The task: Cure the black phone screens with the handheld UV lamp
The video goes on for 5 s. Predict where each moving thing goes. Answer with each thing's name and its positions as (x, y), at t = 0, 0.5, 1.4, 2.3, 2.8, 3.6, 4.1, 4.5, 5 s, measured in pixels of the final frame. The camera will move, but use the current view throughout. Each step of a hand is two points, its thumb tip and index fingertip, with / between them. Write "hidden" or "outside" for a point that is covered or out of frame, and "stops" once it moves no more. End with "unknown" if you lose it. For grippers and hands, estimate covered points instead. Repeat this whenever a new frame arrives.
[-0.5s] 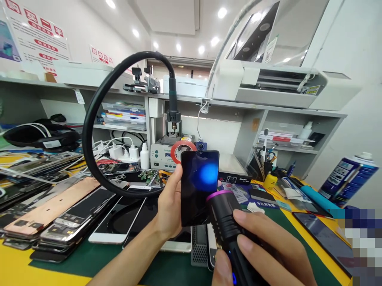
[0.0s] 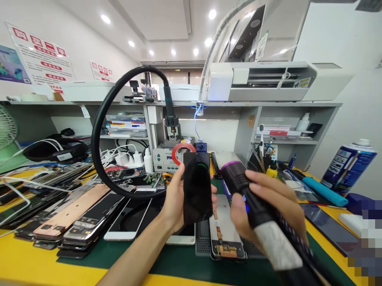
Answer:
black UV flashlight: (263, 224) (266, 175) (251, 169) (257, 171) (254, 176) (253, 177) (252, 178) stops
black phone screen: (198, 188) (199, 192) (218, 227) (227, 228) stops
left hand: (185, 164)/(212, 176) (205, 168)/(210, 180) (240, 206)/(216, 200) (207, 209)/(197, 217) (42, 214)/(36, 215) unknown
right hand: (234, 191)/(251, 190) (254, 160)/(256, 159) (244, 158)/(250, 161) (246, 165)/(250, 165) (241, 167)/(244, 168) unknown

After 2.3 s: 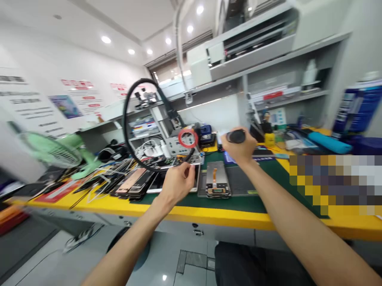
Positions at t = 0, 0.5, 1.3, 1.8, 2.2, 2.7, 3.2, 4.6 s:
black UV flashlight: (236, 137) (232, 142) (231, 143) (230, 143) (231, 143) (230, 144) stops
black phone screen: hidden hidden hidden hidden hidden (99, 210) (119, 208) (199, 159)
left hand: (193, 168)/(190, 175) (115, 184)/(112, 185) unknown

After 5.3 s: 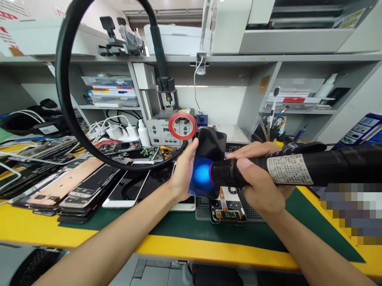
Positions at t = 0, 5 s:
black UV flashlight: (289, 169) (311, 260)
black phone screen: (207, 164) (193, 150)
left hand: (199, 139)/(216, 139) (180, 126)/(210, 139)
right hand: (240, 159)/(238, 162) (235, 209)/(236, 206)

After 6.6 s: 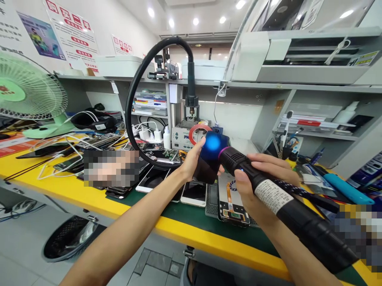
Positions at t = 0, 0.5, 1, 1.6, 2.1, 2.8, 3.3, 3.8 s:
black UV flashlight: (276, 199) (282, 187) (284, 189) (280, 187) (270, 188) (278, 180) (292, 163) (295, 153)
black phone screen: (211, 158) (211, 158) (209, 157) (208, 157) (207, 157) (209, 159) (211, 161) (230, 196)
left hand: (205, 138)/(221, 143) (205, 138)/(225, 157) (203, 136)/(224, 153) (201, 135)/(221, 144) (202, 136)/(222, 147) (204, 138)/(223, 151) (210, 143)/(224, 156) (248, 177)/(231, 176)
right hand: (233, 170)/(255, 166) (244, 162)/(265, 159) (244, 163)/(260, 161) (240, 167)/(251, 168) (232, 173)/(240, 171) (240, 162)/(255, 158) (273, 146)/(276, 150) (285, 139)/(278, 148)

